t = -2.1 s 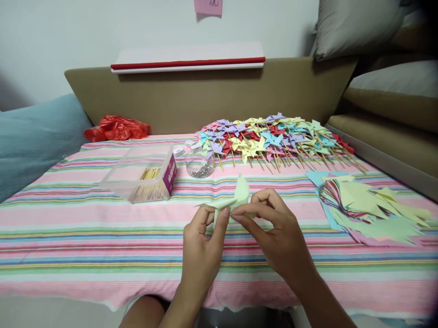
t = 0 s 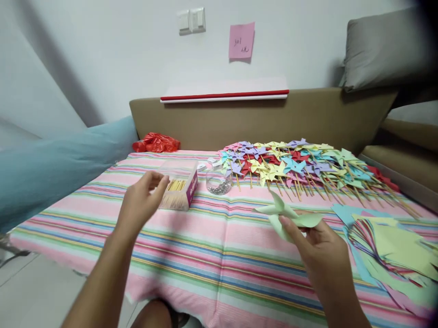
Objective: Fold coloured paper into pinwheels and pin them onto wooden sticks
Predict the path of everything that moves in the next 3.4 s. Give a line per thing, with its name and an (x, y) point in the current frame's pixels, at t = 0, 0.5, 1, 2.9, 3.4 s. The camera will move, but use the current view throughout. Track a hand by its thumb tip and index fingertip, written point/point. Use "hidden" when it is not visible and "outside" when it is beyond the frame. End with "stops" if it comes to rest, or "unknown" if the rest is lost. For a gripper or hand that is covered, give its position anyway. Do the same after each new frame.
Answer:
light green paper pinwheel: (285, 215) (294, 213) (289, 208) (283, 269) (285, 271)
left hand: (171, 179)/(168, 182) (186, 182)/(181, 183) unknown
right hand: (282, 219)/(284, 215) (291, 213)/(292, 215) (286, 211)/(286, 207) (306, 247)/(295, 238) (301, 242)/(290, 241)

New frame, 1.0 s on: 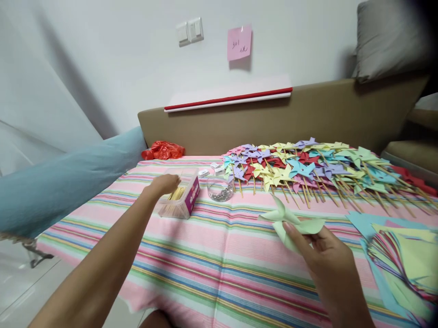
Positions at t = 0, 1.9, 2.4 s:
light green paper pinwheel: (289, 221) (267, 301) (270, 304)
right hand: (285, 226)/(287, 220) (287, 282)/(276, 269) (283, 275)/(273, 271)

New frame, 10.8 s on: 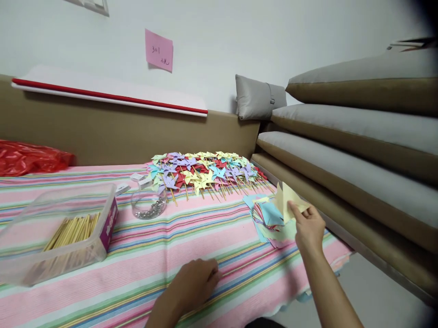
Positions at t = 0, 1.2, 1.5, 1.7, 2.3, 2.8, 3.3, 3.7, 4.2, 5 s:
pale yellow pinwheel paper: (289, 200) (182, 227) (179, 229) (180, 230) (193, 229) (196, 233) (197, 229) (193, 230) (180, 226) (192, 226)
left hand: (219, 269)/(215, 281) (179, 229)/(180, 221) (181, 230)/(183, 224) (182, 231)/(184, 225) (195, 237)/(196, 236) (195, 243)/(194, 238) (196, 240)/(192, 231) (192, 233)/(192, 235) (179, 230)/(181, 232) (192, 235)/(193, 237)
right hand: (289, 200)/(290, 199) (195, 228)/(208, 223) (195, 240)/(193, 233) (193, 247)/(190, 241) (197, 236)/(200, 237) (197, 240)/(202, 223) (195, 233)/(195, 223) (193, 235)/(194, 222) (186, 250)/(183, 244) (195, 236)/(198, 239)

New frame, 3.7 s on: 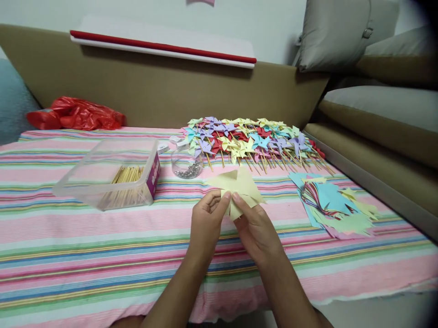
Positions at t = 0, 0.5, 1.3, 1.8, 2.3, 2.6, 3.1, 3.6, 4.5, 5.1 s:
pale yellow pinwheel paper: (234, 190) (219, 183) (232, 185) (233, 186) (239, 195) (239, 201) (249, 189) (239, 192) (224, 187) (233, 190)
left hand: (233, 192)/(232, 195) (218, 186)/(219, 189) (234, 194)/(233, 198) (236, 195)/(235, 199) (234, 197)/(233, 203) (233, 203)/(231, 211) (245, 199)/(240, 194) (237, 193)/(232, 203) (222, 188)/(219, 197) (236, 193)/(227, 205)
right hand: (235, 193)/(234, 182) (225, 209)/(222, 202) (237, 196)/(238, 200) (234, 196)/(242, 199) (241, 199)/(239, 189) (237, 204)/(234, 196) (244, 191)/(243, 186) (236, 195)/(235, 190) (232, 201)/(230, 201) (238, 196)/(239, 199)

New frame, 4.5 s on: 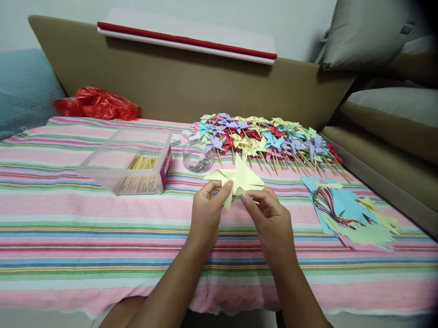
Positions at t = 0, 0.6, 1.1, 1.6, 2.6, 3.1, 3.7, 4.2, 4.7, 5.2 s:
pale yellow pinwheel paper: (237, 180) (245, 185) (250, 185) (250, 185) (247, 200) (255, 189) (249, 187) (244, 185) (227, 181) (241, 182)
left hand: (235, 181)/(230, 191) (248, 188)/(238, 199) (253, 190)/(242, 200) (252, 188)/(242, 200) (245, 199)/(239, 207) (251, 188)/(246, 187) (249, 189)/(244, 198) (243, 186)/(240, 194) (228, 178)/(227, 181) (242, 186)/(239, 198)
right hand: (244, 196)/(241, 195) (250, 191)/(251, 195) (251, 190)/(253, 198) (251, 190)/(252, 199) (247, 202)/(245, 191) (253, 190)/(250, 186) (248, 190)/(243, 187) (253, 187)/(247, 183) (235, 208)/(229, 197) (250, 194)/(249, 194)

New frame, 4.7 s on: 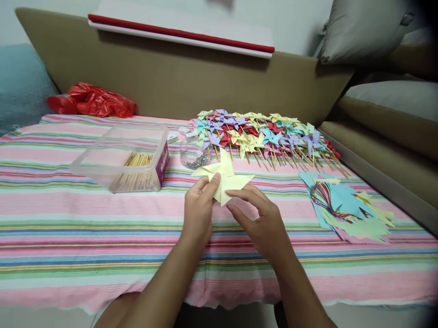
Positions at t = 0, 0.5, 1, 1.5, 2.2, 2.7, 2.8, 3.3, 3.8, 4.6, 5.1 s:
pale yellow pinwheel paper: (223, 177) (237, 178) (242, 178) (244, 181) (245, 185) (242, 184) (242, 183) (242, 187) (225, 179) (186, 157) (204, 160)
left hand: (224, 174)/(223, 177) (239, 181)/(235, 194) (246, 185)/(240, 198) (244, 185)/(240, 195) (245, 191)/(240, 200) (241, 188)/(238, 202) (239, 185)/(238, 198) (234, 185)/(237, 203) (213, 178)/(227, 199) (183, 160)/(194, 162) (206, 161)/(209, 160)
right hand: (232, 203)/(225, 193) (246, 189)/(246, 189) (246, 188)/(247, 190) (244, 187)/(257, 178) (248, 188)/(243, 183) (244, 186)/(241, 183) (253, 180)/(243, 180) (216, 153)/(215, 153) (191, 159)/(194, 156) (238, 176)/(240, 180) (244, 202)/(242, 187)

